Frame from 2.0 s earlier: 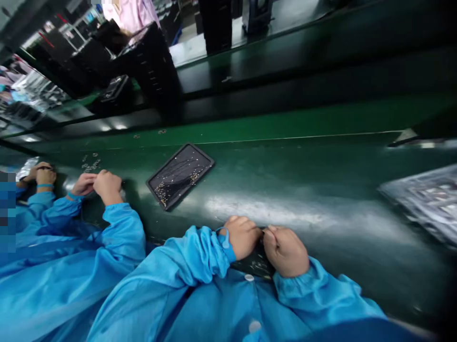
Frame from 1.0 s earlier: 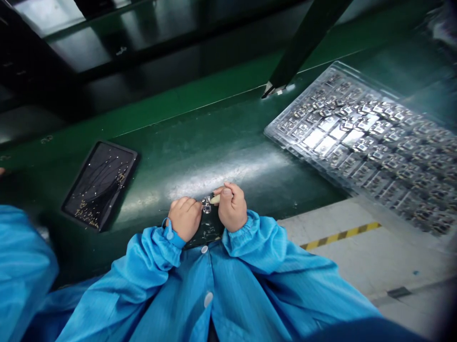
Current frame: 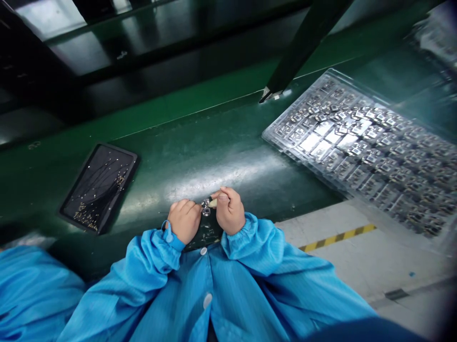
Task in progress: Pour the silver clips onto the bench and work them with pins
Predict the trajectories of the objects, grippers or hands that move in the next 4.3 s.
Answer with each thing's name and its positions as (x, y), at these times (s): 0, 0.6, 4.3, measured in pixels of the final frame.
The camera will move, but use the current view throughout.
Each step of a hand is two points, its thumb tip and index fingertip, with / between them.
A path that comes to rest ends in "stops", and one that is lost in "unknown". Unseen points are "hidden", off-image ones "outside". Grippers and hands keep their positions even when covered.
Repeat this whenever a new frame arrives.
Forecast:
left hand: (200, 209)/(200, 210) (197, 210)/(198, 211) (133, 216)/(136, 213)
right hand: (219, 198)/(218, 189) (197, 204)/(194, 204) (290, 199)/(286, 210)

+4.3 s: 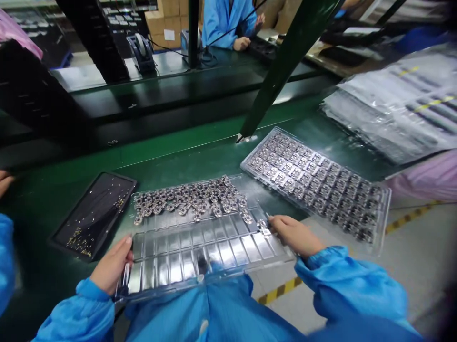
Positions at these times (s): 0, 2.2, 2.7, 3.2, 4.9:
clear plastic compartment tray: (200, 242) hidden (228, 288) (186, 162) (141, 145)
batch of silver clips: (191, 201) (194, 190) stops

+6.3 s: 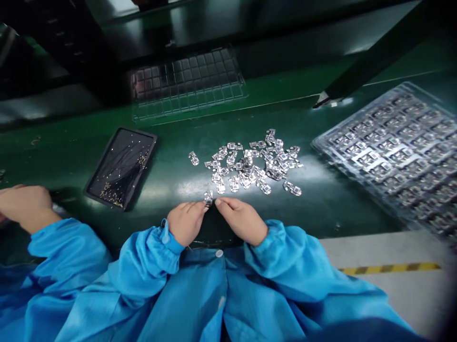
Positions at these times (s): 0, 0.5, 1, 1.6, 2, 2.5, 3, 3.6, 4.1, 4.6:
cream pointed hand tool: hidden hidden (228, 211) (218, 195) (229, 199) (243, 205) (240, 215) hidden hidden hidden
silver metal clip: (208, 198) (208, 198) (207, 199) (208, 199) (205, 202) (202, 144) (200, 93) stops
silver metal clip: (193, 159) (193, 159) (193, 159) (193, 159) (193, 159) (193, 159) (193, 159) (193, 159) (199, 191) (203, 206)
left hand: (205, 209)/(206, 206) (213, 220)/(214, 217) (202, 202)/(203, 200) (202, 202)/(203, 200) (201, 203)/(203, 201) (210, 169)/(208, 172) (160, 171)/(151, 163) (141, 177)/(139, 174) (166, 185)/(168, 182) (198, 202)/(201, 199)
right hand: (214, 202)/(208, 202) (216, 213)/(216, 225) (227, 186)/(223, 187) (225, 190)/(222, 184) (208, 191)/(203, 194) (253, 190)/(244, 188) (243, 196)/(238, 194) (202, 173)/(199, 169) (195, 204)/(199, 201) (203, 202)/(198, 203)

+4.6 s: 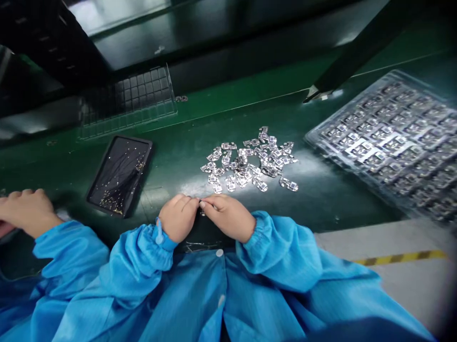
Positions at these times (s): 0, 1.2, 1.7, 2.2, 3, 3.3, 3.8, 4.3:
right hand: (201, 204)/(196, 205) (222, 199)/(219, 192) (221, 201)/(215, 194) (189, 206)/(193, 209) (221, 198)/(219, 192) (218, 200)/(215, 193) (209, 203)/(204, 200) (224, 186)/(218, 186)

